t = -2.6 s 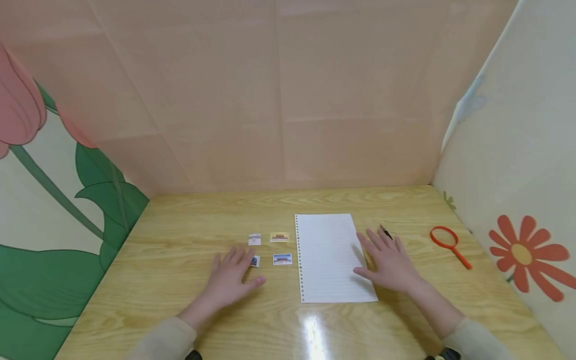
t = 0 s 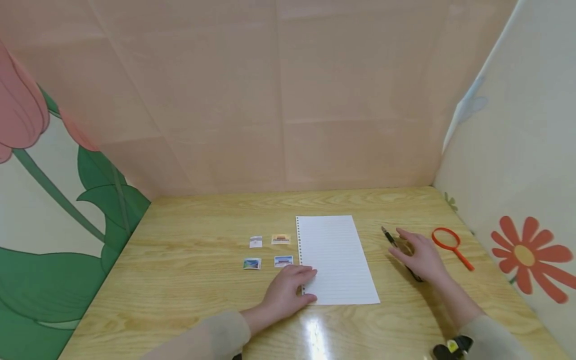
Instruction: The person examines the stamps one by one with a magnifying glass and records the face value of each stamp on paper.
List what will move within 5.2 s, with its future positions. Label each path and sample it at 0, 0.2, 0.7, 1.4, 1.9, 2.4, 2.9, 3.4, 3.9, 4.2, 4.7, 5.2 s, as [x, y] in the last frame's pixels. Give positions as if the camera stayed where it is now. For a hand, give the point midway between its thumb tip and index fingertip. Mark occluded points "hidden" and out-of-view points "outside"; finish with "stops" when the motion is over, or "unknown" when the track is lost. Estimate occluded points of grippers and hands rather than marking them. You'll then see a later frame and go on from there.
red magnifying glass: [451, 246] [451, 246] [451, 246] [451, 246] [451, 246] [451, 246] [452, 246] [452, 248] [440, 245] [418, 240] [369, 242] [322, 250]
left hand: [327, 284] [322, 278] [299, 262] [268, 261] [265, 264] stops
right hand: [405, 240] [409, 237] [440, 241] [461, 248] [467, 251] [472, 254] [470, 255] [471, 254] [460, 252] [440, 246] [391, 246] [342, 253]

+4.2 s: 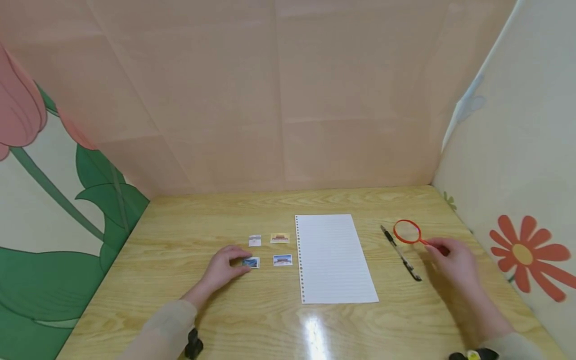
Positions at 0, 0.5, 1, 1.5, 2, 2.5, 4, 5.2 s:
red magnifying glass: [417, 239] [368, 242] [321, 249] [287, 258] [268, 260] [264, 261] [264, 261] [354, 240]
right hand: [438, 245] [390, 245] [341, 252] [306, 259] [288, 261] [283, 263] [283, 263] [374, 246]

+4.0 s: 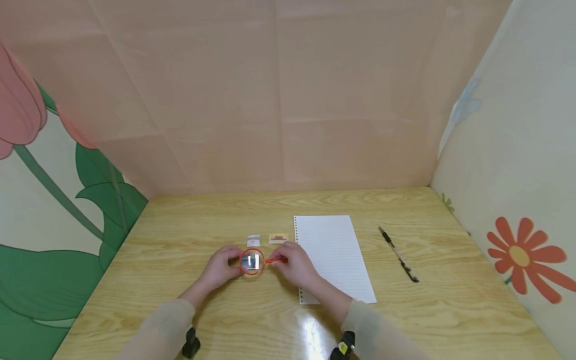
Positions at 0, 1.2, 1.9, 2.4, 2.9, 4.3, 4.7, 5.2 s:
red magnifying glass: [263, 261] [352, 241] [401, 238] [420, 240] [425, 240] stops
left hand: [256, 265] [259, 264] [260, 264] [260, 263] [260, 263] [261, 258] [289, 264] [321, 271]
right hand: [281, 263] [372, 246] [421, 243] [438, 245] [444, 246] [410, 237] [403, 239] [400, 240]

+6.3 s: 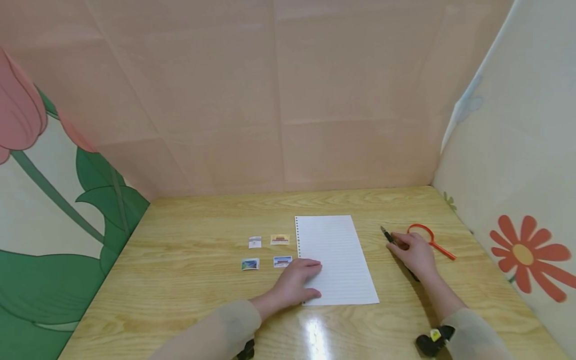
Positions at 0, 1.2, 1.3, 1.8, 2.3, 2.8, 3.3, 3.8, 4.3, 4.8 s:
black pen: [399, 251] [393, 253] [391, 254] [376, 255] [375, 241] [350, 229] [333, 225] stops
right hand: [401, 240] [395, 239] [392, 239] [379, 235] [361, 234] [337, 228] [324, 229] stops

